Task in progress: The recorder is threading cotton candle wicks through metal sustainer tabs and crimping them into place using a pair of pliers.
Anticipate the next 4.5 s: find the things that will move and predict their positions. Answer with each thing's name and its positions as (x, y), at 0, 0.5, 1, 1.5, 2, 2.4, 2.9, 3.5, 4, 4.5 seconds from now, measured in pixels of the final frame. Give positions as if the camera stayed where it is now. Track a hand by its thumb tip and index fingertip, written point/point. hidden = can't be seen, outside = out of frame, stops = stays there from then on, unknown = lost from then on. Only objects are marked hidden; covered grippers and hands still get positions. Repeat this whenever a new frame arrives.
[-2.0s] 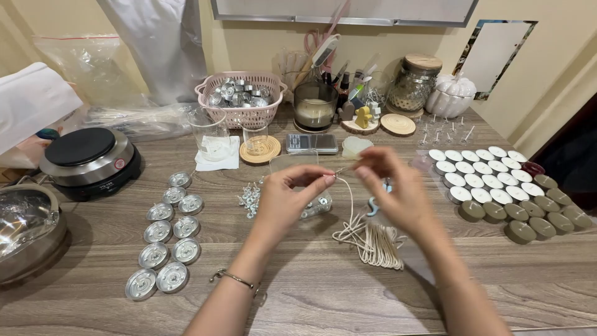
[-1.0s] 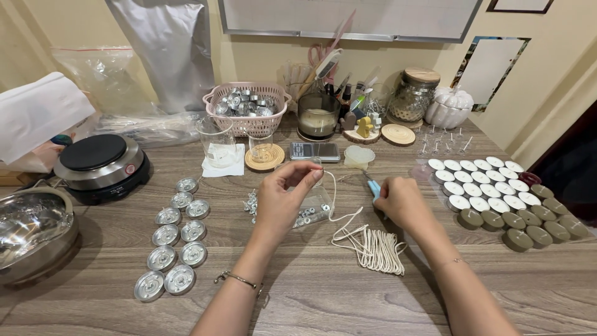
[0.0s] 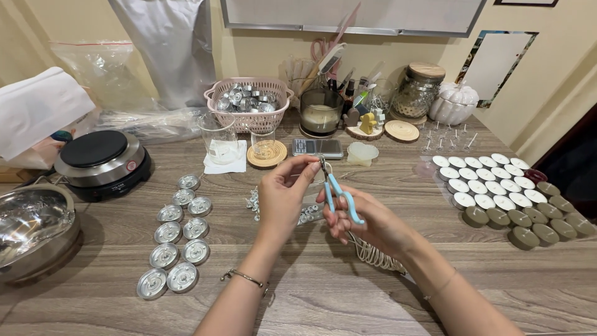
light blue pliers: (336, 190) (338, 194) (376, 172) (393, 196) (386, 200) (381, 186) hidden hidden hidden hidden
left hand: (315, 167)/(317, 161) (317, 169)/(319, 163) (243, 186)/(239, 187) (239, 192)/(240, 191) (324, 196)/(324, 195) (327, 202)/(330, 199) (326, 180)/(326, 180) (327, 177)/(331, 177) (336, 184)/(337, 179) (336, 186)/(339, 182)
right hand: (339, 200)/(319, 200) (340, 203)/(322, 200) (372, 182)/(369, 160) (388, 208)/(398, 183) (382, 200)/(385, 205) (353, 197)/(349, 205) (353, 186)/(347, 188) (344, 191)/(344, 190) (345, 192)/(345, 191) (347, 185)/(344, 184)

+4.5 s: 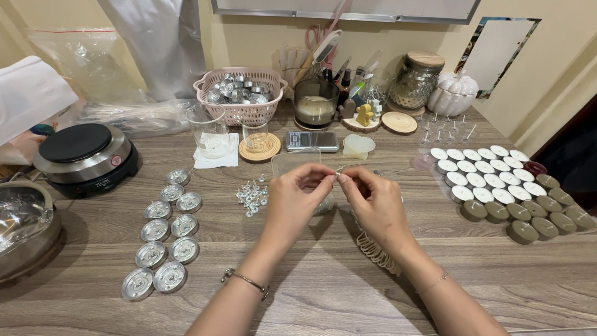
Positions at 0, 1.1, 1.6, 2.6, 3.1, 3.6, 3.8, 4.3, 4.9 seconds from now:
left hand: (331, 179)/(334, 175) (335, 177)/(332, 159) (337, 181)/(341, 170) (336, 181)/(339, 172) (335, 179)/(336, 173) (327, 176)/(332, 172) (329, 174)/(333, 173) (330, 173)/(333, 166) (332, 180)/(337, 168)
right hand: (342, 178)/(340, 177) (344, 177)/(339, 175) (343, 178)/(339, 181) (345, 175)/(340, 177) (342, 179)/(338, 174) (335, 183)/(334, 172) (339, 179)/(337, 167) stops

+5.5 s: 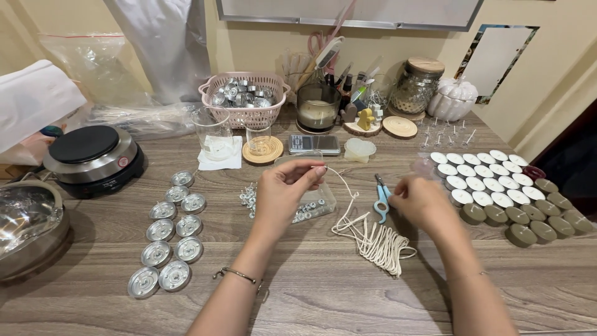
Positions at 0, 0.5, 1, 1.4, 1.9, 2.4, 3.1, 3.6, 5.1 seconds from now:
light blue pliers: (382, 197) (384, 190) (327, 197) (328, 192) (329, 189) (329, 189) (330, 195) (380, 184) (366, 191)
bundle of white cotton wick: (377, 243) (374, 243) (375, 252) (374, 252) (374, 253) (374, 253) (373, 252) (374, 241) (364, 243)
small metal sustainer tab: (326, 167) (325, 170) (312, 159) (314, 160) (313, 161) (317, 161) (315, 162) hidden hidden
left hand: (319, 170)/(323, 164) (319, 174)/(322, 166) (305, 163)/(309, 159) (307, 164)/(311, 159) (308, 165)/(310, 159) (310, 165)/(313, 159) (311, 166)/(315, 160) (245, 171)/(245, 171) (300, 193)/(298, 196)
right hand: (390, 199)/(397, 197) (382, 208)/(391, 198) (331, 205)/(313, 211) (331, 202)/(313, 204) (340, 196)/(314, 207) (336, 198)/(314, 205) (334, 199)/(316, 199) (379, 196)/(384, 187) (329, 200)/(332, 200)

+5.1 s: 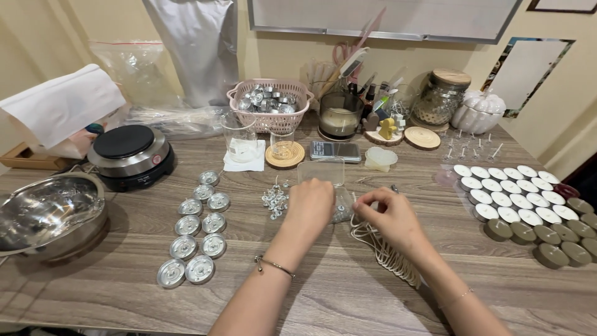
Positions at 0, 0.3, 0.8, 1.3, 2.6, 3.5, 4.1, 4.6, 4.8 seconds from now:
light blue pliers: (395, 192) (395, 192) (395, 192) (395, 192) (395, 192) (395, 192) (395, 192) (398, 208) (396, 208)
small metal sustainer tab: hidden hidden (357, 184) (363, 184) (369, 182) (370, 181) (373, 184) (360, 173) (356, 171)
left hand: (325, 199)/(323, 202) (330, 200)/(326, 194) (351, 179)/(357, 182) (361, 188)/(362, 187) (364, 185)/(367, 182) (367, 184)/(370, 177) (369, 191)/(368, 184) (357, 177)/(357, 174) (354, 176)/(355, 174)
right hand: (355, 208)/(357, 208) (366, 196)/(363, 197) (373, 191)/(372, 187) (373, 193)/(376, 192) (373, 189)/(371, 186) (375, 188)/(371, 183) (377, 190)/(376, 184) (398, 214)/(408, 208) (396, 222)/(402, 208)

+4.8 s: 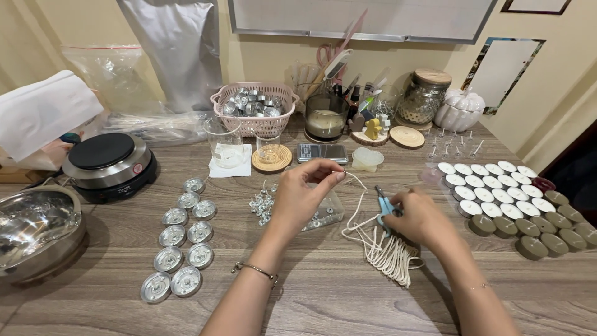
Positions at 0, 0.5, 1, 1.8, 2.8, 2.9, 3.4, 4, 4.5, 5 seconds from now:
light blue pliers: (385, 207) (392, 177) (361, 196) (371, 197) (419, 211) (423, 213) hidden hidden hidden hidden
small metal sustainer tab: (344, 172) (339, 167) (342, 165) (328, 161) hidden hidden hidden hidden hidden hidden
left hand: (342, 177)/(343, 174) (336, 173)/(338, 173) (337, 169)/(338, 165) (324, 164)/(325, 163) (288, 180)/(284, 180) (315, 199)/(314, 196) (313, 203)/(314, 203) (349, 183)/(353, 182) (358, 191)/(361, 185) (358, 194)/(360, 188)
right hand: (386, 220)/(392, 206) (391, 191)/(395, 179) (361, 207)/(342, 208) (364, 203)/(352, 184) (369, 196)/(372, 198) (352, 215)/(362, 208) (371, 189)/(365, 191) (368, 192)/(363, 186) (369, 192)/(367, 188) (369, 192)/(376, 169)

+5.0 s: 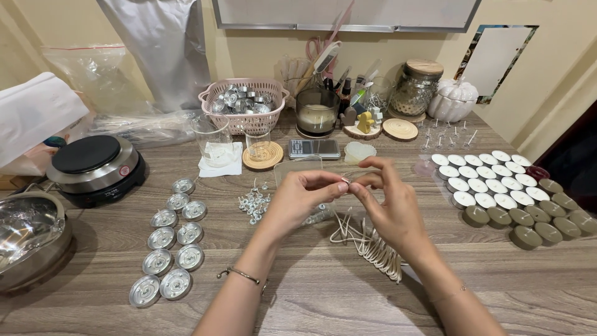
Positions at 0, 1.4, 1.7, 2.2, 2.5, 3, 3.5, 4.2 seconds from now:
light blue pliers: hidden hidden (387, 195) (382, 200) (385, 198) (339, 193) (343, 194) (386, 192)
small metal sustainer tab: (347, 182) (346, 182) (335, 171) (328, 164) (328, 163) (325, 159) (332, 164) hidden
left hand: (343, 189)/(345, 183) (341, 186)/(343, 180) (331, 174)/(333, 172) (323, 167)/(326, 164) (323, 167)/(326, 162) (318, 165)/(322, 157) (325, 169)/(329, 162) (224, 189)/(219, 190)
right hand: (354, 186)/(361, 164) (353, 188)/(351, 183) (384, 201)/(394, 194) (391, 212)/(391, 200) (388, 216)/(394, 209) (341, 211)/(322, 202) (346, 203)/(324, 199) (385, 204)/(392, 195)

